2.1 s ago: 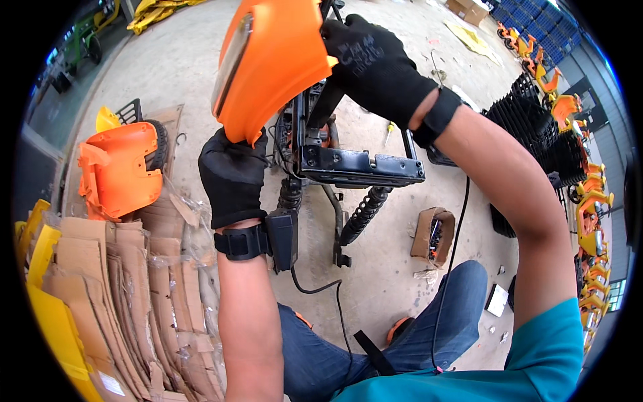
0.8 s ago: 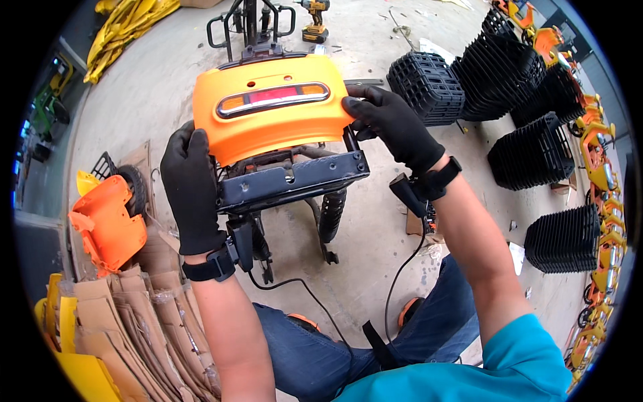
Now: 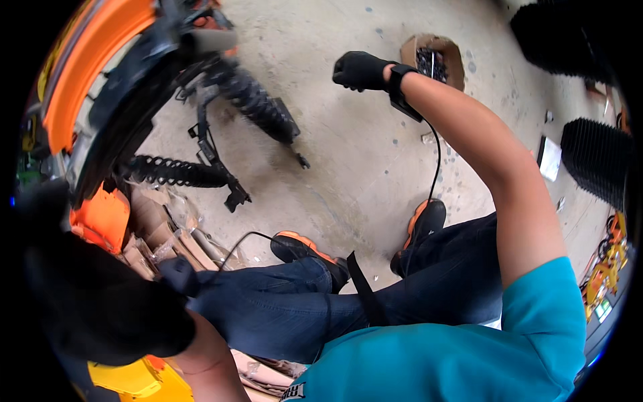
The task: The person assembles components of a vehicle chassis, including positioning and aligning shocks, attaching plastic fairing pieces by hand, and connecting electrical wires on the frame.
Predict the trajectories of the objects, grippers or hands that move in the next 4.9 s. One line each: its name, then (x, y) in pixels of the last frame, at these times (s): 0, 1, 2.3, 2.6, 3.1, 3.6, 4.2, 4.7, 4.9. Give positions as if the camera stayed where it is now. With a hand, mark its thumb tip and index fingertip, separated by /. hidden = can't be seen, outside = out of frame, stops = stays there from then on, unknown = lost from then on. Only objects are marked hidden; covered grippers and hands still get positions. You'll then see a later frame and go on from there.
black coil shock absorber: (256, 104) (276, 115) (279, 102) (270, 108) (272, 112) (259, 112) (270, 111) stops
left hand: (57, 215)/(43, 170) (231, 97)/(240, 75) (246, 79)/(247, 77) (239, 88)/(242, 83) (247, 88)/(250, 83) (247, 87)/(244, 86) (250, 83)/(247, 82) (253, 84)/(249, 85) (260, 78)/(251, 83)
right hand: (337, 76)/(347, 85) (336, 75)/(336, 78) (428, 84)/(426, 83) (420, 82)/(413, 72) (417, 76)/(416, 71) (421, 84)/(413, 72) (416, 60)/(419, 61) (412, 94)/(405, 88) (430, 69)/(419, 60)

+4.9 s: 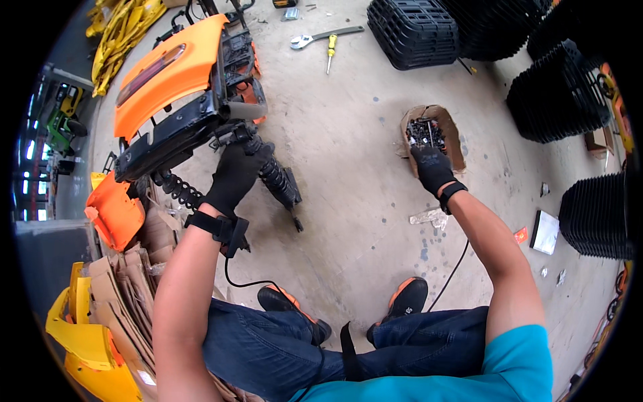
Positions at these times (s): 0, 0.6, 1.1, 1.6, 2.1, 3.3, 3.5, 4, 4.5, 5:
black coil shock absorber: (273, 175) (271, 177) (271, 175) (267, 170) (266, 168) stops
black coil shock absorber: (182, 191) (182, 191) (182, 191) (182, 191) (182, 191) (182, 191) (182, 191) (183, 207) stops
left hand: (269, 148)/(262, 151) (270, 149)/(264, 149) (273, 149)/(263, 151) (255, 157)/(253, 146) (233, 145)/(238, 139) (199, 211)/(184, 227) (187, 197)/(174, 203) (182, 176)/(178, 178) (181, 173)/(174, 172) (192, 178)/(185, 175)
right hand: (418, 153)/(410, 145) (392, 173)/(394, 168) (394, 183)/(394, 178) (392, 187)/(392, 184) (389, 188)/(391, 186) (352, 199)/(355, 196) (342, 205)/(346, 203) (334, 210)/(337, 207) (297, 197)/(295, 167) (259, 175)/(260, 163)

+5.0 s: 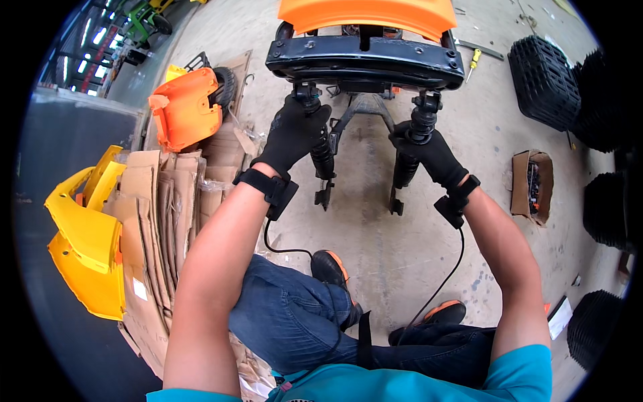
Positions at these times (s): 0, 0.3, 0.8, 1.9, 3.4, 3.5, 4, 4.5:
left hand: (325, 110)/(316, 104) (327, 107)/(313, 103) (313, 109)/(307, 107) (324, 92)/(315, 100) (323, 106)/(323, 108) stops
right hand: (397, 144)/(398, 133) (397, 140)/(402, 138) (392, 139)/(396, 136) (398, 128)/(401, 120) (392, 175)/(390, 155) (393, 175)/(389, 156) (390, 169)/(396, 163) (390, 171)/(397, 159)

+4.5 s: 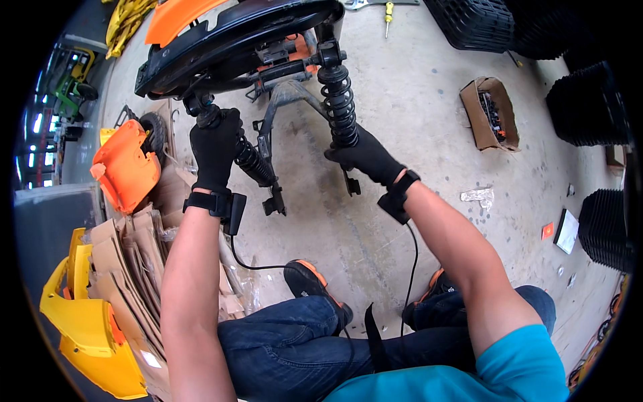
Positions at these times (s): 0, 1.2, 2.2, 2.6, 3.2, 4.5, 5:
left hand: (237, 113)/(237, 117) (259, 161)/(262, 152) (291, 200)/(286, 202) (332, 133)/(330, 124) (338, 148)/(339, 138) (358, 151)/(353, 147) (351, 151)/(349, 139)
right hand: (331, 153)/(336, 138) (338, 151)/(344, 146) (354, 153)/(355, 138) (359, 135)/(360, 128) (355, 143)/(345, 139) (367, 162)/(364, 154) (370, 160)/(369, 155)

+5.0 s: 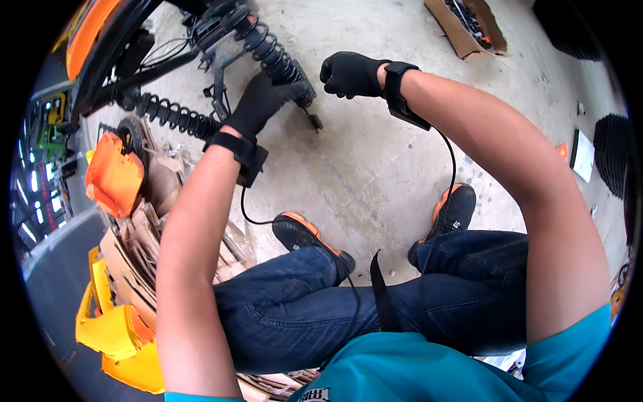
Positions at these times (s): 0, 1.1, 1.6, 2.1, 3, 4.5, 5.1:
black coil shock absorber: (271, 55) hidden (284, 53) (287, 64) (280, 53) (280, 46) (271, 42)
left hand: (300, 86)/(298, 75) (291, 38)/(286, 38) (283, 47)/(292, 39) (276, 39)/(277, 34) (284, 27)/(284, 24) (257, 21)/(257, 4) (249, 21)/outside
right hand: (328, 91)/(328, 86) (295, 92)/(297, 84) (277, 79)/(280, 61) (280, 90)/(281, 82) (290, 103)/(291, 87) (299, 99)/(305, 87) (285, 73)/(286, 58)

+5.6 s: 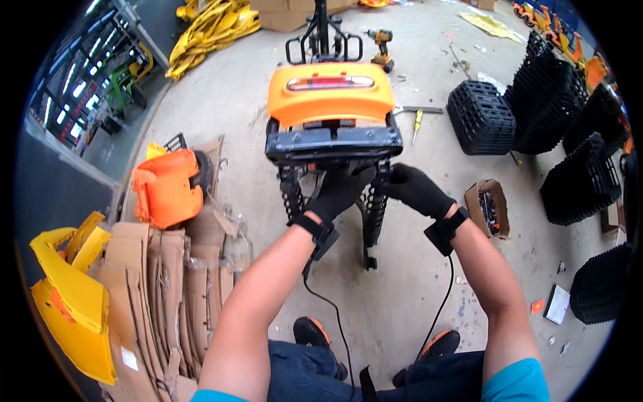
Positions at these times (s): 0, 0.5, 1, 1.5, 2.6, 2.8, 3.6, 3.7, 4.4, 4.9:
black coil shock absorber: (375, 204) (377, 205) (376, 207) (375, 207) (380, 194) (383, 191) (344, 200) (344, 200) hidden hidden
left hand: (376, 172)/(373, 161) (381, 174)/(373, 162) (380, 170)/(373, 161) (378, 170)/(372, 167) (378, 172)/(372, 165) (379, 188)/(369, 187) (219, 327)/(227, 332) (212, 313)/(221, 320) (228, 193)/(237, 204) (241, 170)/(240, 177)
right hand: (384, 186)/(386, 181) (386, 186)/(387, 179) (385, 186)/(385, 178) (384, 186)/(386, 179) (402, 179)/(399, 174) (431, 146)/(429, 142) (361, 144)/(375, 142) (364, 145)/(377, 144) (361, 154)/(371, 153) (300, 76)/(314, 65)

